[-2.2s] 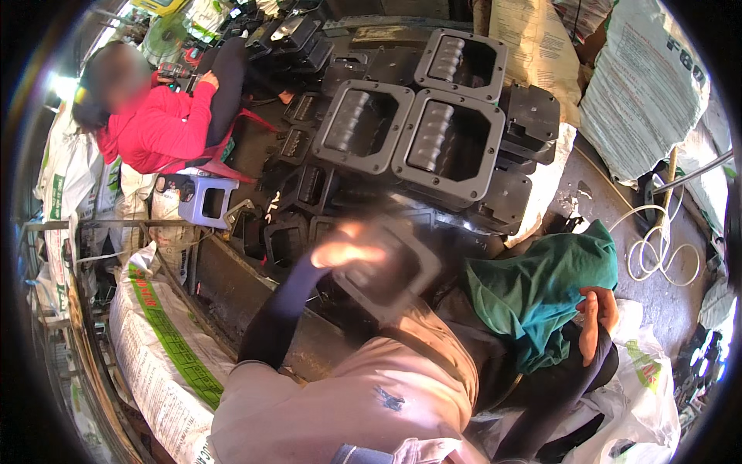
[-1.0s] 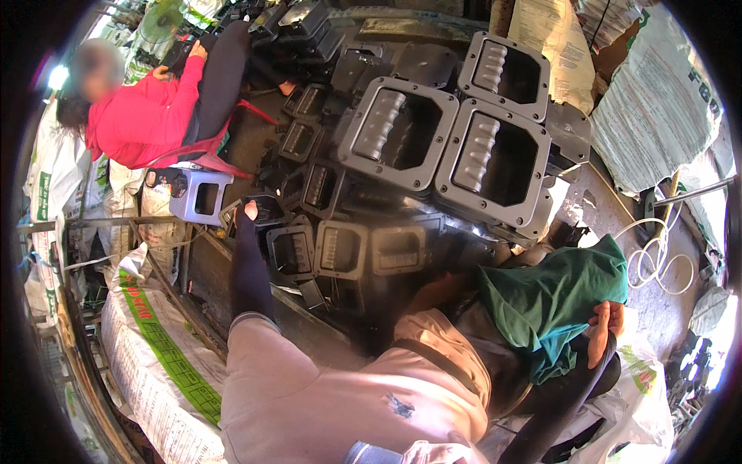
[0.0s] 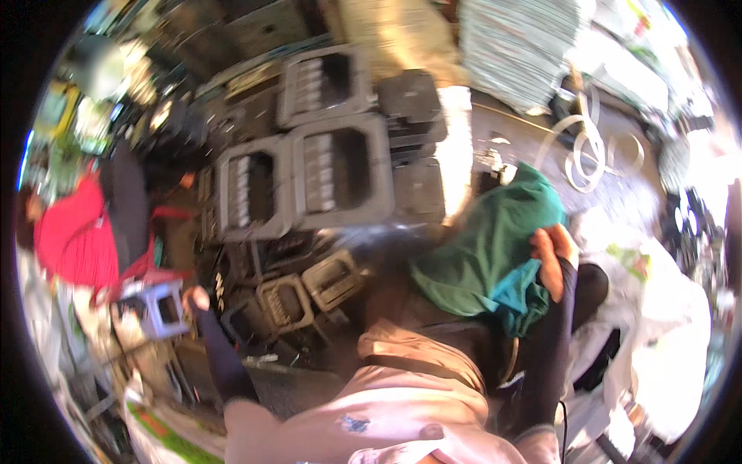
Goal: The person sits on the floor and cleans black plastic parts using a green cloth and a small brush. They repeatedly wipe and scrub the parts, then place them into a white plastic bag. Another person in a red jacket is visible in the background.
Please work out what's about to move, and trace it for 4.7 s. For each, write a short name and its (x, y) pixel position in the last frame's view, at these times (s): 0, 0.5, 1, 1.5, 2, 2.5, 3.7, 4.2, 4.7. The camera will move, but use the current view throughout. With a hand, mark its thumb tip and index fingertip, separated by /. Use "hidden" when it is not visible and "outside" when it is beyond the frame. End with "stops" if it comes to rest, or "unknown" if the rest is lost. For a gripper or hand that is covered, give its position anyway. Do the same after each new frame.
brown paper sack: (400, 41) (400, 41) (400, 41) (396, 37) (384, 39) (437, 52) (428, 65) (417, 44) (436, 73)
left hand: (193, 286)/(195, 292) (181, 373)/(190, 332) (569, 121)/(557, 102) outside outside (465, 33)/(465, 36) (438, 59)/(429, 57) outside (436, 14)/(420, 22)
right hand: (540, 233)/(540, 239) (560, 244)/(561, 242) (536, 258)/(541, 253) (563, 232)/(561, 228) (563, 201)/(562, 200) (560, 108)/(558, 105) (464, 62)/(464, 70) (455, 64)/(457, 64) (431, 76)/(442, 83)

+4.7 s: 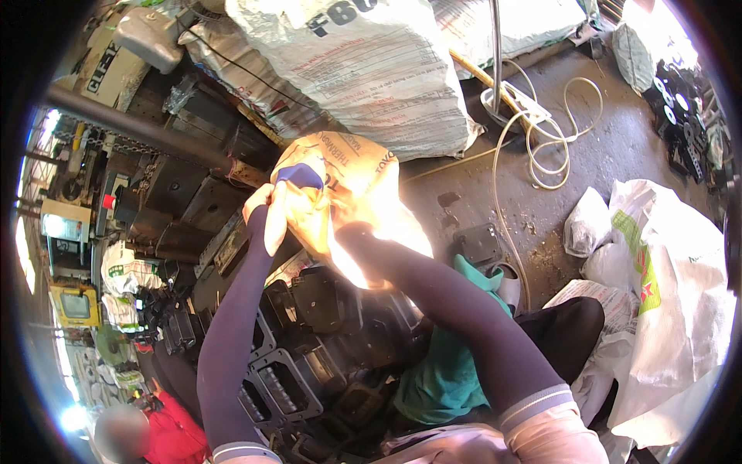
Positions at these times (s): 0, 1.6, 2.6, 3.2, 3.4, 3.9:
brown paper sack: (342, 197) (354, 207) (317, 214) (366, 204) (337, 190) (325, 184)
small white plastic bag: (588, 223) (588, 223) (577, 212) (330, 185) (321, 190) (306, 185)
left hand: (281, 184)/(278, 201) (334, 222)/(308, 220) (236, 208)/(231, 220) (254, 182)/(250, 193) (236, 184)/(235, 196) (221, 181)/(216, 199)
right hand: (325, 231)/(343, 221) (434, 175)/(433, 178) (595, 205)/(602, 201) (355, 160)/(351, 161) (351, 168)/(354, 164) (451, 155)/(458, 134)

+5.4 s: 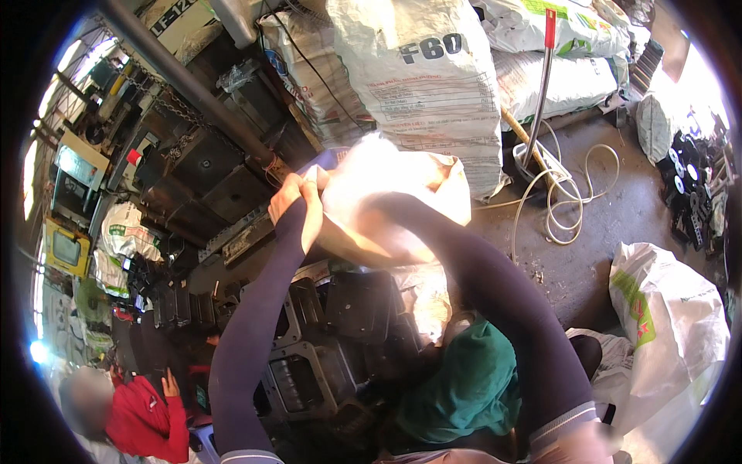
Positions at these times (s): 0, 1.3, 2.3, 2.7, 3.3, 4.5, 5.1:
brown paper sack: (400, 215) (338, 192) (333, 173) stops
black plastic recessed handle: hidden (492, 273) (499, 286) (500, 289) (574, 282) (474, 349) (467, 353)
green cloth: (466, 389) (466, 389) (466, 389) (466, 389) (466, 389) (466, 389) (486, 351)
left hand: (308, 178)/(302, 190) (252, 154)/(246, 164) (499, 297)/(500, 256) (482, 302)/(493, 263) (542, 295)/(517, 222) (454, 340)/(446, 310) (455, 349)/(450, 315)
right hand: (360, 217)/(364, 207) (359, 168)/(356, 153) (498, 381)/(502, 378) (500, 379)/(504, 369) (545, 310)/(538, 302) (509, 382)/(516, 377) (467, 371)/(474, 338)

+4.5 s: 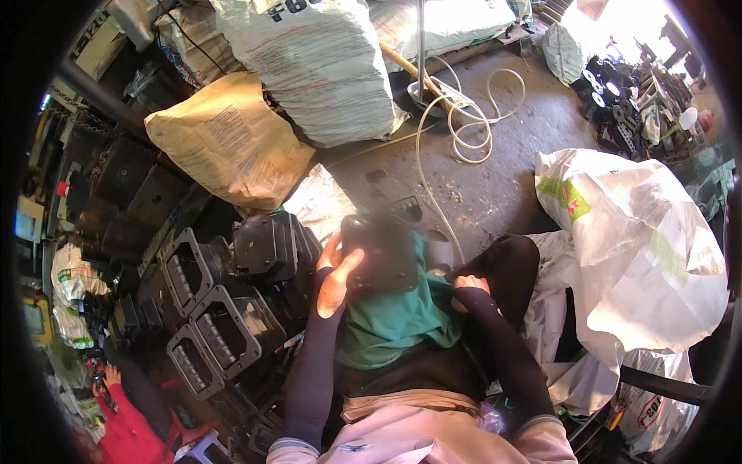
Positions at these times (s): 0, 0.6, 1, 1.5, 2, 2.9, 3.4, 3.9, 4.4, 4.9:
black plastic recessed handle: (378, 252) (370, 256) (377, 251) (372, 251) (368, 247) (383, 207) (404, 194) (404, 164) (406, 146) (408, 149)
green cloth: (394, 316) (398, 258) (393, 293) (394, 303) (394, 303) (450, 281) (423, 280) stops
yellow air blow gun with metal nozzle: hidden hidden hidden hidden hidden hidden (584, 324) (495, 285) (458, 229) (434, 203)
left hand: (360, 252)/(348, 229) (362, 261)/(351, 230) (359, 257)/(351, 231) (338, 249)/(346, 234) (351, 255)/(339, 235) (350, 202)/(368, 199) (370, 190)/(387, 188) (381, 154)/(398, 153) (407, 154)/(373, 149) (413, 163)/(382, 145)
right hand: (449, 299)/(456, 293) (383, 281)/(374, 241) (403, 286)/(418, 249) (444, 303)/(449, 284) (435, 303)/(441, 296) (524, 314)/(533, 302) (575, 352)/(580, 347) (493, 320)/(496, 305) (446, 246)/(455, 225) (436, 212)/(443, 197)

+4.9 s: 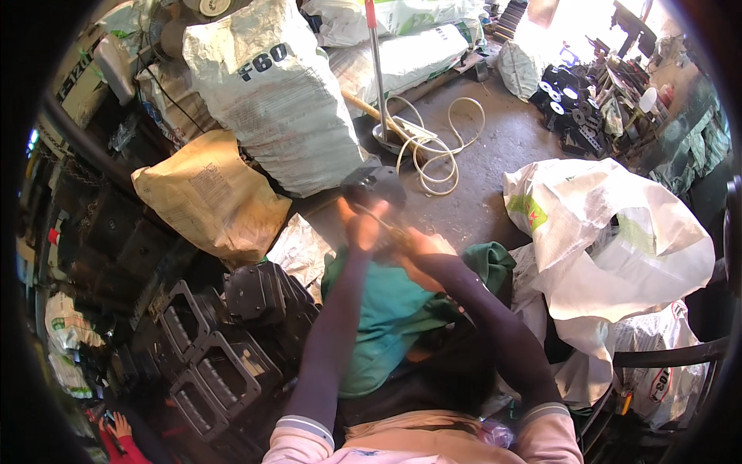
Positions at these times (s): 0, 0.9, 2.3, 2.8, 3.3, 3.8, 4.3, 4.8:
black plastic recessed handle: (373, 193) (376, 188) (384, 192) (382, 193) (370, 188) (389, 197) (402, 249) (418, 365)
yellow air blow gun with metal nozzle: (402, 239) (422, 205) (432, 262) (425, 228) (432, 260) (465, 231) (452, 241) (453, 324)
left hand: (381, 205)/(352, 191) (382, 205)/(361, 184) (383, 203)/(368, 184) (387, 212)/(366, 188) (374, 201)/(349, 187) (370, 204)/(364, 189) (360, 250)/(390, 243) (409, 318)/(434, 328)
right hand: (405, 247)/(410, 233) (422, 225)/(425, 207) (432, 276)/(437, 258) (424, 251)/(429, 233) (429, 274)/(436, 260) (450, 236)/(456, 231) (445, 266)/(442, 231) (448, 340)/(432, 307)

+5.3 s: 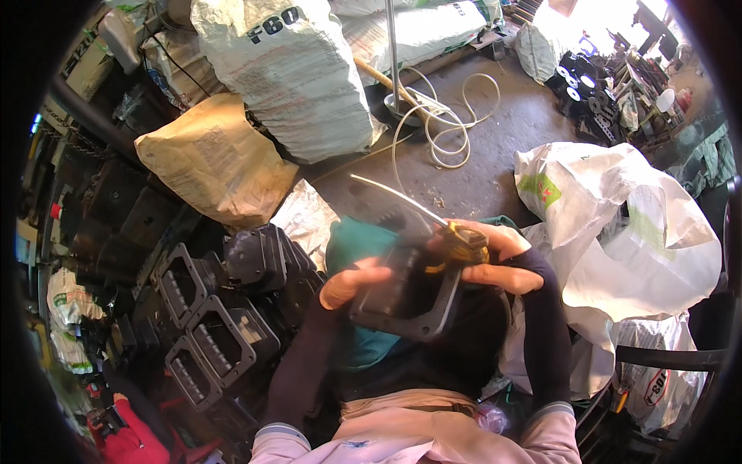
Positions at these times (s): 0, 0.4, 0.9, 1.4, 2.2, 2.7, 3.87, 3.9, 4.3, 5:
black plastic recessed handle: (406, 290) (400, 204) (364, 155) (374, 154) (382, 160) (376, 159) (388, 163) (388, 163) (383, 163) (394, 163)
yellow air blow gun with metal nozzle: (461, 241) (495, 233) (439, 213) (435, 204) (406, 186) (445, 206) (420, 181) (424, 181) (438, 190) (414, 198)
left hand: (386, 272)/(407, 259) (376, 223)/(385, 212) (367, 171)/(353, 168) (375, 168)/(354, 160) (384, 176)/(359, 164) (376, 172)/(355, 167) (374, 172)/(360, 162) (373, 172)/(359, 162) (375, 166)/(360, 162) (381, 172)/(369, 167)
right hand: (470, 278)/(442, 226) (488, 260)/(481, 217) (443, 227)/(451, 215) (427, 228)/(439, 214) (417, 201)/(426, 185) (440, 221)/(451, 212) (409, 200)/(423, 186) (413, 199)/(427, 187) (442, 210)/(448, 197) (417, 223)/(428, 204)

